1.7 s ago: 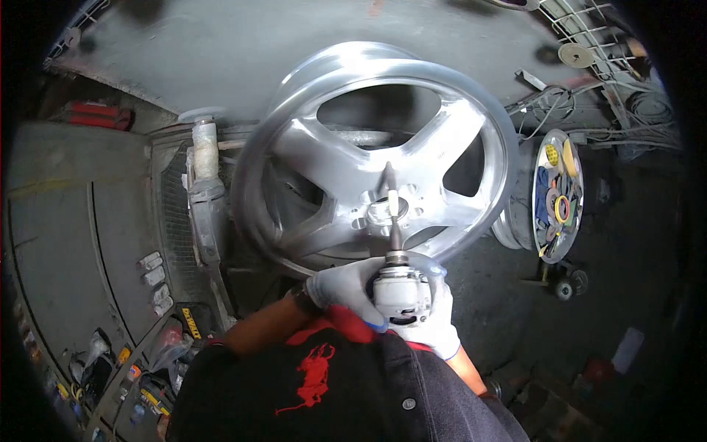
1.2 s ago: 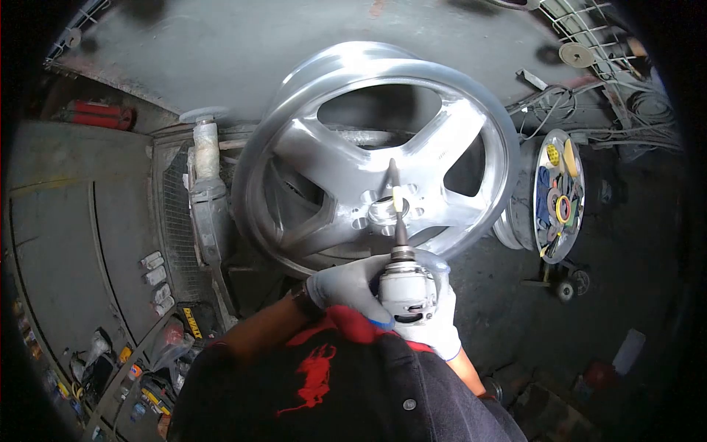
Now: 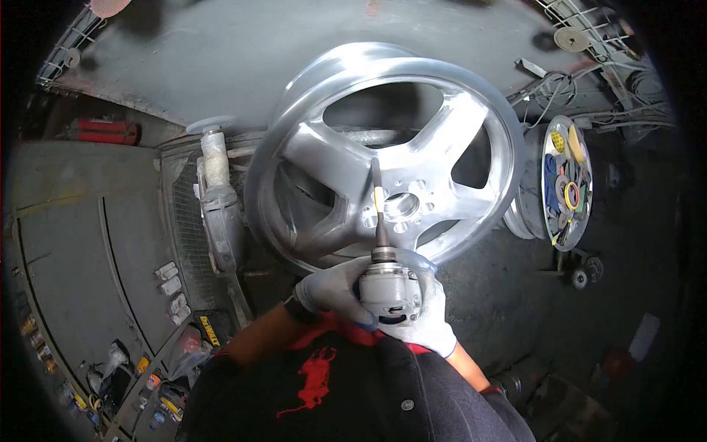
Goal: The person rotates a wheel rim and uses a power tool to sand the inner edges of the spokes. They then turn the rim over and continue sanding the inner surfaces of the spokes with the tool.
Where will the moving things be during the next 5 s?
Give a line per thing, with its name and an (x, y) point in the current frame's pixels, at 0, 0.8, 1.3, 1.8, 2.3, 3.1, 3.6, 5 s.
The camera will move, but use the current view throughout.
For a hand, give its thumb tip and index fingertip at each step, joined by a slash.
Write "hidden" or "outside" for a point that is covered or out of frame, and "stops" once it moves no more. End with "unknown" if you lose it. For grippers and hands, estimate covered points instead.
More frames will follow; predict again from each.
angle grinder with sanding spindle: (388, 284) (359, 284) (323, 279) (346, 284) (360, 288) (352, 286) (342, 284) (344, 285)
left hand: (369, 329)/(401, 266) (334, 332)/(383, 264) (323, 318)/(352, 278) (322, 327)/(364, 262) (329, 331)/(379, 271) (319, 325)/(373, 266) (309, 317)/(358, 261) (322, 318)/(361, 273)
right hand: (373, 312)/(394, 261) (348, 307)/(369, 260) (334, 298)/(335, 248) (340, 306)/(359, 256) (344, 311)/(370, 265) (338, 307)/(364, 263) (333, 302)/(356, 260) (346, 300)/(364, 255)

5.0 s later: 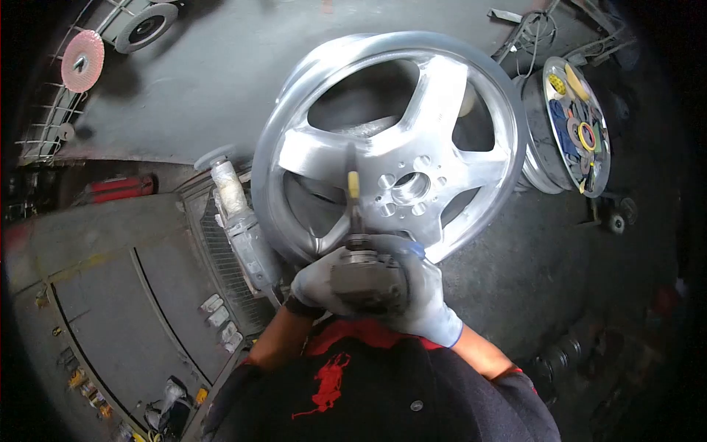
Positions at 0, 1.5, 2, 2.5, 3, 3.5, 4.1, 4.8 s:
angle grinder with sanding spindle: (365, 276) (325, 270) (358, 267) (383, 260) (340, 256) (318, 256) (351, 250) (382, 249)
left hand: (351, 314)/(382, 262) (343, 259)/(349, 226) (366, 261)/(378, 235) (380, 248)/(397, 231) (356, 224)/(347, 218) (333, 222)/(335, 207) (361, 223)/(362, 206) (402, 239)/(412, 225)
right hand: (369, 291)/(374, 242) (354, 290)/(360, 234) (376, 293)/(393, 227) (390, 305)/(414, 222) (375, 290)/(384, 225) (366, 288)/(374, 221) (386, 272)/(399, 207) (404, 283)/(416, 206)

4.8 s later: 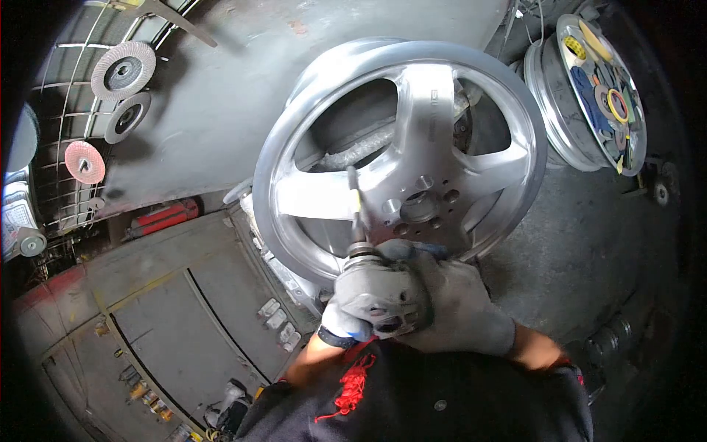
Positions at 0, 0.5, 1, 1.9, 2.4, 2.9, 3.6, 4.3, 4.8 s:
angle grinder with sanding spindle: (374, 288) (339, 293) (411, 277) (396, 288) (380, 292) (384, 295) (378, 299) (330, 307) (350, 311)
left hand: (398, 274)/(412, 255) (367, 276)/(371, 261) (418, 264)/(418, 241) (400, 312)/(403, 260) (395, 314)/(393, 271) (380, 322)/(397, 276) (397, 303)/(402, 264) (364, 282)/(361, 247) (378, 293)/(384, 259)
right hand: (394, 321)/(400, 249) (373, 308)/(371, 256) (421, 307)/(427, 233) (411, 316)/(410, 249) (402, 310)/(405, 254) (404, 314)/(410, 260) (401, 314)/(405, 265) (361, 314)/(360, 267) (374, 318)/(379, 278)

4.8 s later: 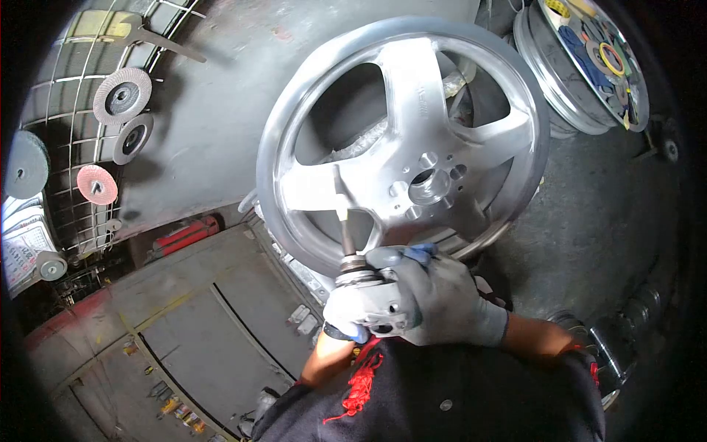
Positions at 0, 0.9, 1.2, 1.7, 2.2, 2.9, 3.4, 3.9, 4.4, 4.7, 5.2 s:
angle grinder with sanding spindle: (366, 299) (362, 299) (368, 297) (351, 301) (338, 305) (331, 299) (358, 283) (392, 268) (436, 257) (409, 268) (489, 212)
left hand: (393, 279)/(396, 244) (392, 279)/(400, 247) (389, 276)/(397, 246) (379, 271)/(385, 242) (365, 261)/(368, 231) (351, 257)/(344, 225) (382, 256)/(381, 225) (416, 263)/(406, 223) (445, 312)/(454, 246) (430, 312)/(424, 239) (487, 274)/(477, 173)
right hand: (391, 305)/(390, 262) (388, 312)/(386, 259) (385, 316)/(384, 255) (377, 315)/(373, 262) (365, 317)/(349, 265) (361, 314)/(346, 265) (383, 303)/(377, 249) (402, 305)/(402, 237) (439, 292)/(437, 222) (422, 305)/(402, 230) (480, 261)/(472, 193)

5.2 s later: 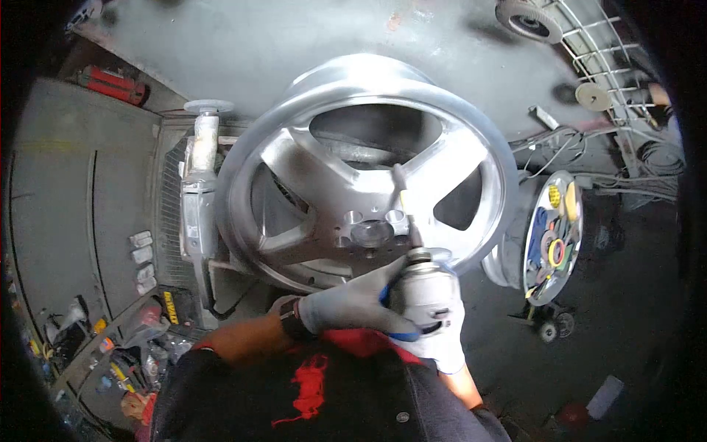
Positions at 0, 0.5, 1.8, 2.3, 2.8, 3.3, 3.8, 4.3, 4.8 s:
angle grinder with sanding spindle: (428, 293) (499, 307) (492, 287) (447, 301) (445, 304) (439, 308) (429, 308) (445, 309) (427, 310)
left hand: (415, 339)/(437, 260) (504, 294)/(514, 282) (519, 233)/(531, 262) (466, 251)/(491, 254) (456, 281)/(474, 270) (453, 284)/(460, 276) (431, 292)/(449, 274) (450, 289)/(465, 281) (438, 294)/(453, 285)
right hand: (389, 320)/(418, 269) (500, 302)/(515, 274) (505, 296)/(538, 258) (450, 310)/(509, 268) (425, 315)/(501, 288) (431, 312)/(485, 287) (414, 312)/(476, 301) (439, 306)/(489, 295) (402, 324)/(474, 296)

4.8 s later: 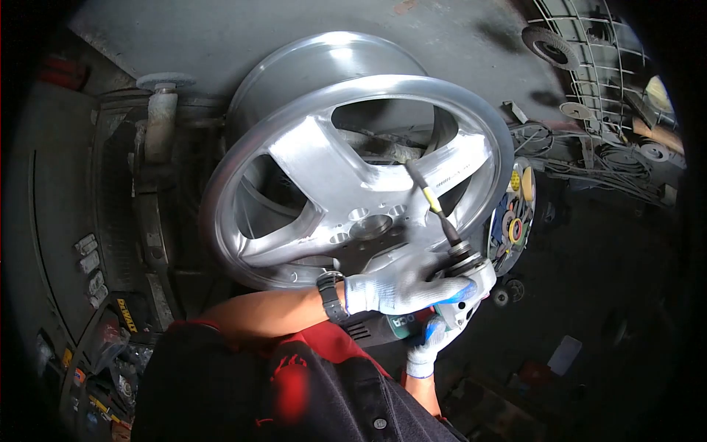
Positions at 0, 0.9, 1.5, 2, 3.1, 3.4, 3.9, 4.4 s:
angle grinder with sanding spindle: (444, 302) (441, 303) (461, 295) (458, 298) (481, 285) (465, 291) (429, 311) (417, 320)
left hand: (468, 291)/(468, 278) (465, 292)/(467, 268) (485, 278)/(483, 265) (477, 283)/(477, 272) (520, 267)/(495, 257) (503, 270)/(476, 264) (468, 287)/(446, 276) (457, 297)/(446, 287)
right hand: (423, 318)/(472, 282) (428, 316)/(467, 281) (452, 297)/(490, 274) (461, 295)/(477, 269) (498, 286)/(502, 254) (487, 298)/(487, 255) (450, 319)/(439, 273) (438, 326)/(419, 291)

